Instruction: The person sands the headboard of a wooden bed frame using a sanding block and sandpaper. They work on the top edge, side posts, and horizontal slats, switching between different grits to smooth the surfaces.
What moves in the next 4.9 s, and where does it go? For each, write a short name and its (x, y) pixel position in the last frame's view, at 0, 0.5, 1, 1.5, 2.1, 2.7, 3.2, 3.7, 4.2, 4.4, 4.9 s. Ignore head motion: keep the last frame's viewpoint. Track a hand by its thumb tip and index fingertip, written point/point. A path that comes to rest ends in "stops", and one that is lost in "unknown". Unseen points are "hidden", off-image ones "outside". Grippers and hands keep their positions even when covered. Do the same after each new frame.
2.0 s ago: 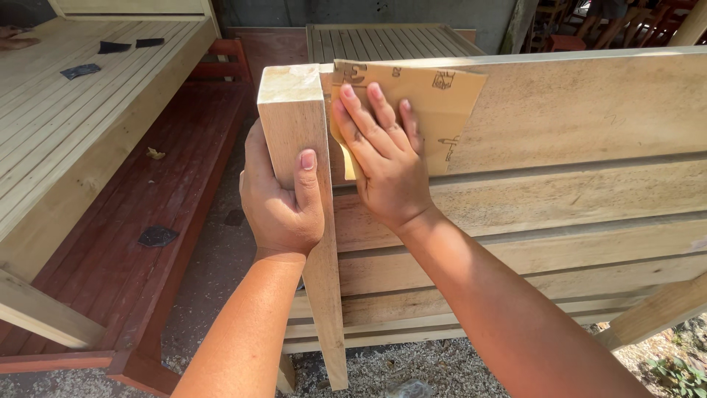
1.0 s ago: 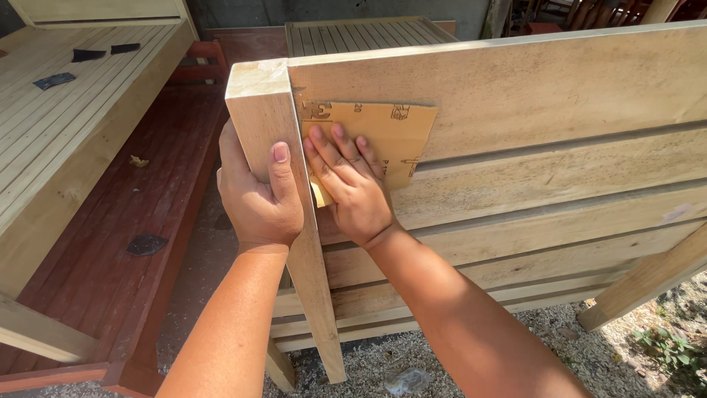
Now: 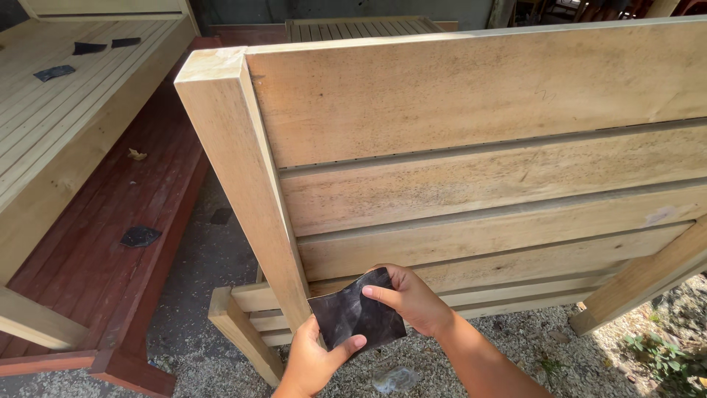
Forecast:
tan-backed black sandpaper sheet: (357, 314) (322, 231) (283, 137) (280, 212) (290, 252) (305, 276) (312, 289) (303, 257) (339, 260) (332, 267) (307, 293)
left hand: (357, 334)/(343, 316) (340, 248)/(318, 227) (320, 128)/(276, 102) (313, 217)/(277, 203) (321, 254)/(288, 243) (318, 267)/(294, 267) (323, 275)/(298, 273) (324, 243)/(296, 242) (362, 249)/(336, 245) (347, 261)/(324, 254) (325, 282)/(303, 282)
right hand: (369, 290)/(361, 282) (409, 224)/(402, 198) (374, 141)/(390, 76) (368, 188)/(352, 145) (366, 203)/(342, 175) (375, 243)/(345, 228) (375, 240)/(344, 229) (376, 240)/(346, 227) (376, 241)/(348, 230) (378, 241)/(347, 229) (399, 301)/(364, 279)

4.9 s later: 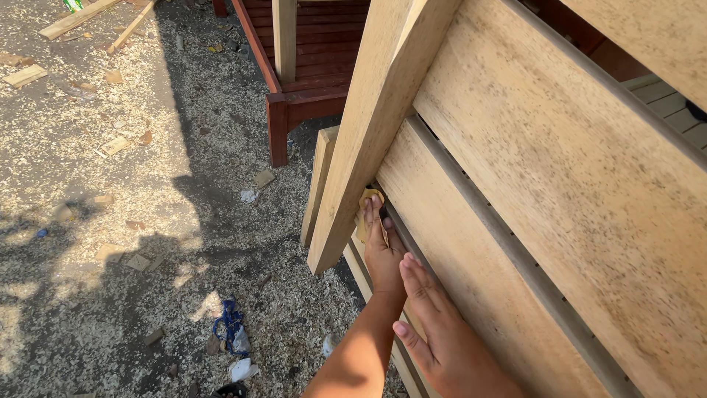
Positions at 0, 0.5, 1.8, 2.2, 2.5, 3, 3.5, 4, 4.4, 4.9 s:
tan-backed black sandpaper sheet: (372, 217) (376, 228) (363, 236) (361, 228) (396, 285) (408, 288) (394, 270) (391, 275) outside outside
left hand: (391, 232)/(381, 207) (389, 244)/(384, 218) (379, 237)/(375, 213) (371, 238)/(363, 219) (410, 287)/(400, 257) (424, 304)/(417, 272) (413, 285)/(401, 256) (413, 295)/(392, 252) outside outside
right hand: (397, 323)/(408, 266) (397, 316)/(413, 264) (403, 314)/(417, 261) (408, 310)/(422, 257) (412, 311)/(425, 260) (420, 327)/(436, 275) (430, 379)/(452, 330) outside outside outside

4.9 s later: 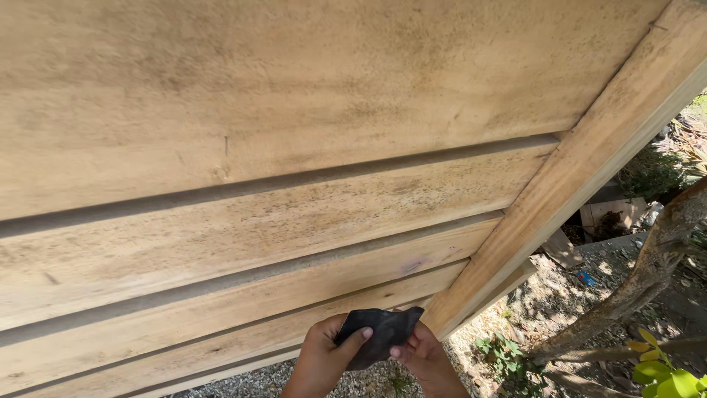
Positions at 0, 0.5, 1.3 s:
tan-backed black sandpaper sheet: (378, 333) outside (86, 84)
left hand: (371, 336)/(374, 327) outside (197, 135)/(221, 55)
right hand: (391, 346)/(391, 314) (142, 210)/(180, 137) (436, 136)/(488, 80)

